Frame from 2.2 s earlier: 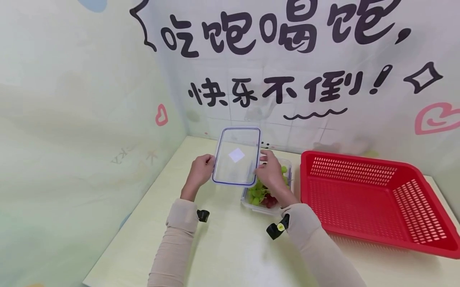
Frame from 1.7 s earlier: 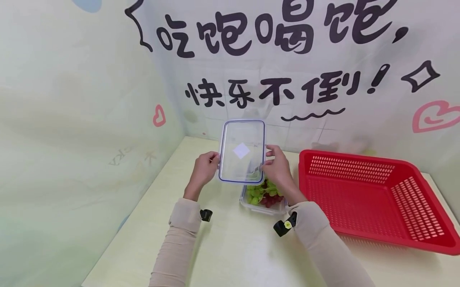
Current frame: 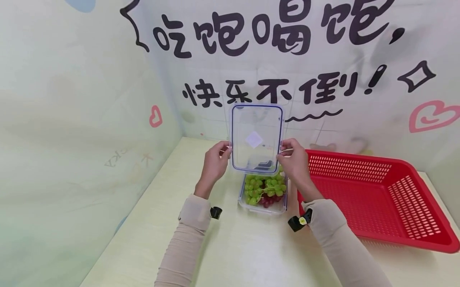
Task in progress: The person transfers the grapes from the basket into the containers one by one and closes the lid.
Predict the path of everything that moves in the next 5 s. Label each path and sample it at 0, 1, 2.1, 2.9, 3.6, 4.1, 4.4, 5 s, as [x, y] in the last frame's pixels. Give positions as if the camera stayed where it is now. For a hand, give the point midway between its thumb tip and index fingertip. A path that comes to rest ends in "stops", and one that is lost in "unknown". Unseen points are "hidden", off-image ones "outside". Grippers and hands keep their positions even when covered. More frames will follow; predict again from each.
clear plastic lid with blue rim: [256, 139] [262, 138] [269, 140] [272, 144] [272, 149] [271, 151] [270, 153] [267, 162]
left hand: [225, 147] [231, 142] [238, 143] [240, 144] [241, 147] [241, 149] [242, 153] [243, 157]
right hand: [273, 150] [279, 150] [285, 152] [287, 154] [286, 156] [285, 158] stops

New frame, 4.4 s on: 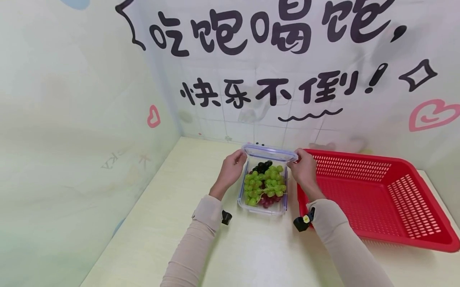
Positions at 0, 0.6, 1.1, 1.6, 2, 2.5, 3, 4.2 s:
clear plastic lid with blue rim: [270, 153] [266, 162] [266, 169] [265, 175] [265, 175] [263, 177] stops
left hand: [241, 154] [242, 158] [242, 163] [244, 167] [246, 166] [239, 171] [245, 167] [244, 167]
right hand: [284, 161] [285, 162] [281, 162] [279, 168] [278, 168] [277, 170] stops

